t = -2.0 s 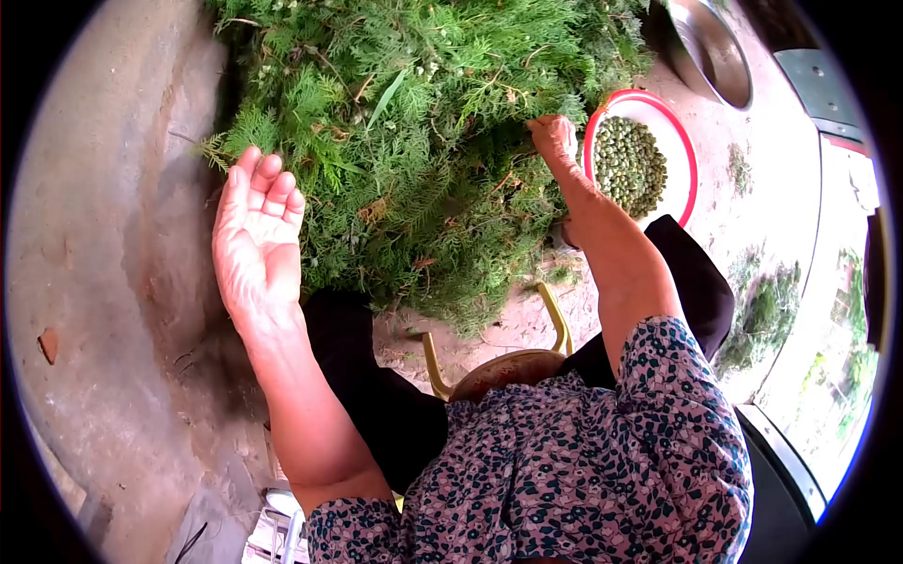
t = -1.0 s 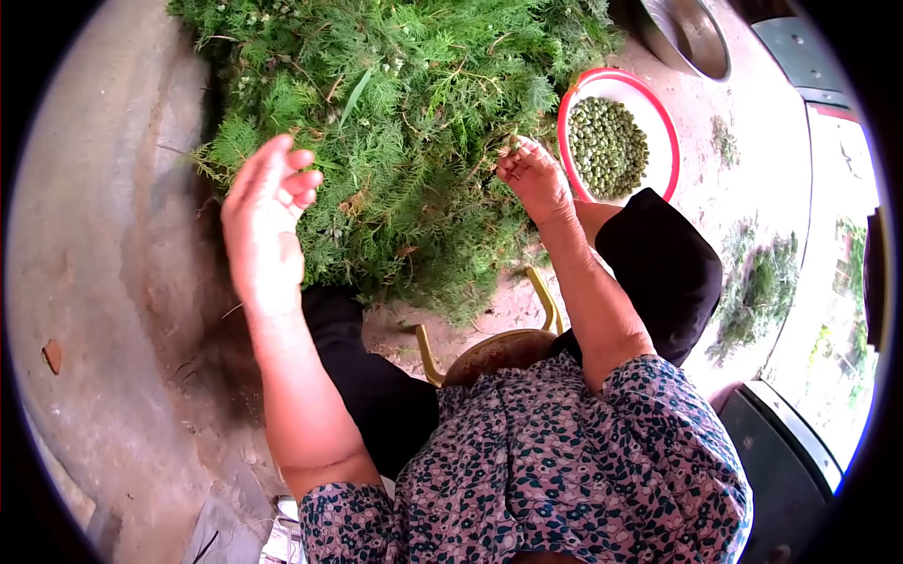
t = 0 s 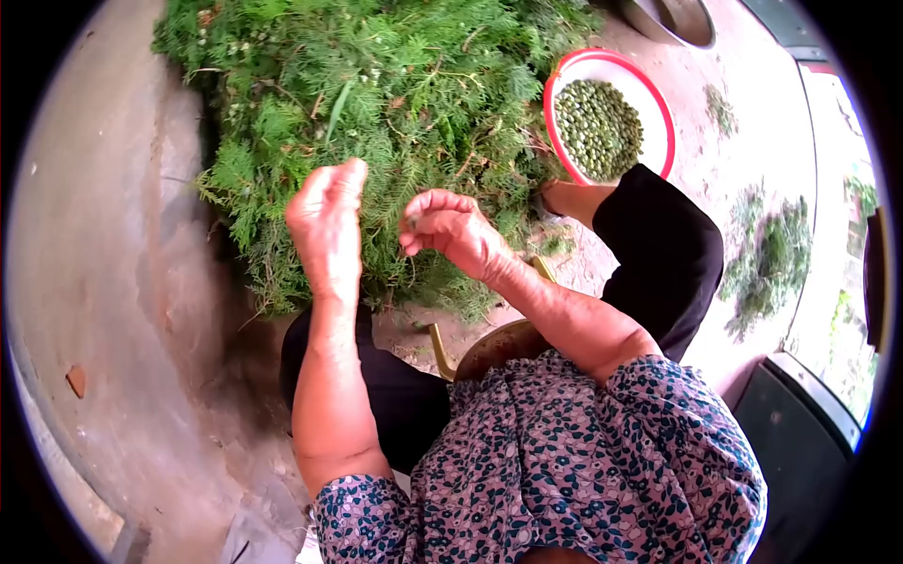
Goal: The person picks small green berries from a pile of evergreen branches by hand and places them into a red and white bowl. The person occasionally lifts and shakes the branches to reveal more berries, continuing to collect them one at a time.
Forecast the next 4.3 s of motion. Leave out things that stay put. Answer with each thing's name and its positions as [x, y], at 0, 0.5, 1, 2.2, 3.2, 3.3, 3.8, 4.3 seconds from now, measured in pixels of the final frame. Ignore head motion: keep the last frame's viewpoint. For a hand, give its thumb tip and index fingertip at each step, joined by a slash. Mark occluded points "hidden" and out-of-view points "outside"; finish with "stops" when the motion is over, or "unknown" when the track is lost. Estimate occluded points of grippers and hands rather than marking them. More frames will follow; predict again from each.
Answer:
left hand: [357, 162]/[365, 176] [331, 163]/[331, 155] [339, 157]/[344, 149] [352, 158]/[359, 151] [378, 165]/[385, 161] [378, 165]/[385, 161] [399, 174]/[405, 172] [392, 174]/[395, 170]
right hand: [423, 221]/[412, 213] [485, 184]/[482, 182] [513, 166]/[518, 157] [518, 160]/[516, 160] [517, 176]/[522, 166] [515, 169]/[521, 161] [481, 184]/[480, 190] [500, 158]/[504, 149]

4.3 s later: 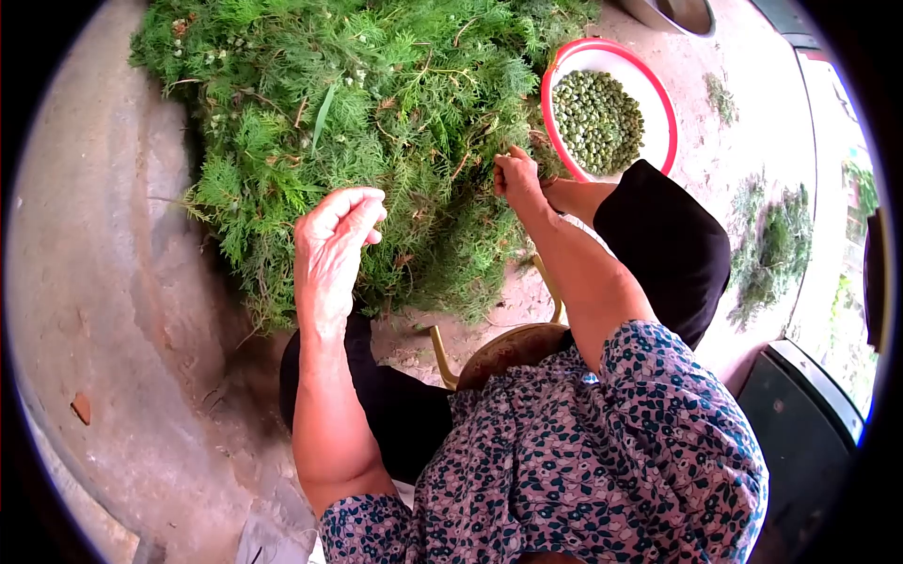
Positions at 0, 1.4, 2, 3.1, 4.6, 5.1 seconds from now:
green evergreen sprig with woody stem: hidden hidden hidden hidden [477, 167] [368, 207]
left hand: [379, 199]/[382, 192] [362, 193]/[369, 185] [369, 192]/[374, 183] [373, 192]/[380, 184] [217, 231]/[221, 217] [203, 245]/[207, 233]
right hand: [495, 157]/[499, 147] [538, 129]/[535, 131] [502, 130]/[503, 139] [502, 155]/[502, 153] [501, 144]/[496, 139] [405, 207]/[407, 204]

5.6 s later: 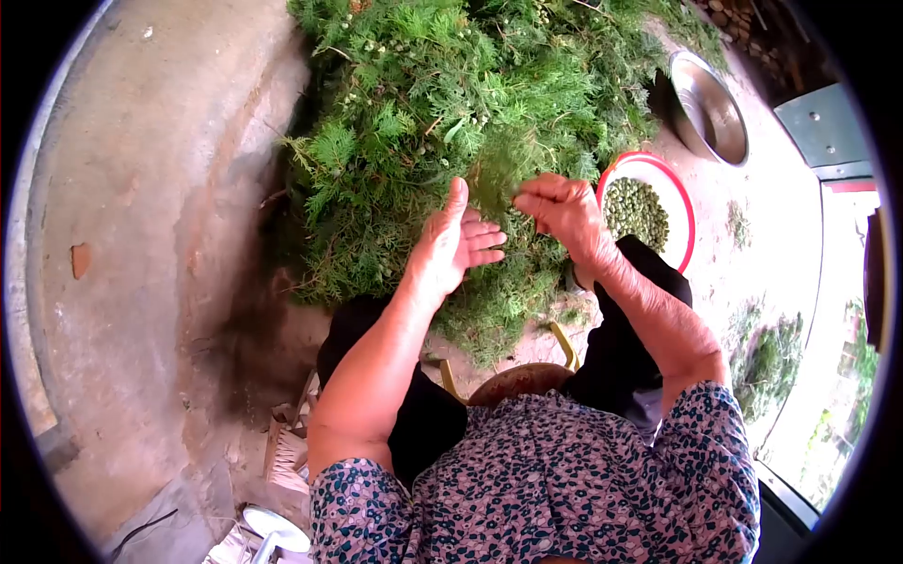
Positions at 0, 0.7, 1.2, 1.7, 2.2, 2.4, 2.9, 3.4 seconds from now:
green evergreen sprig with woody stem: [501, 172] [429, 177] [449, 140] [457, 143] [469, 151] [477, 153] [509, 162] [451, 158]
left hand: [460, 180]/[483, 210] [415, 161]/[421, 148] [433, 154]/[447, 144] [433, 154]/[454, 150] [456, 168]/[451, 156] [466, 176]/[454, 159] [466, 189]/[458, 167] [415, 149]/[440, 144]
right hand: [519, 200]/[515, 195] [490, 229]/[490, 216] [476, 209]/[474, 190] [472, 191]/[481, 165] [485, 192]/[482, 172] [498, 183]/[491, 191] [494, 186]/[501, 206] [502, 207]/[500, 175]

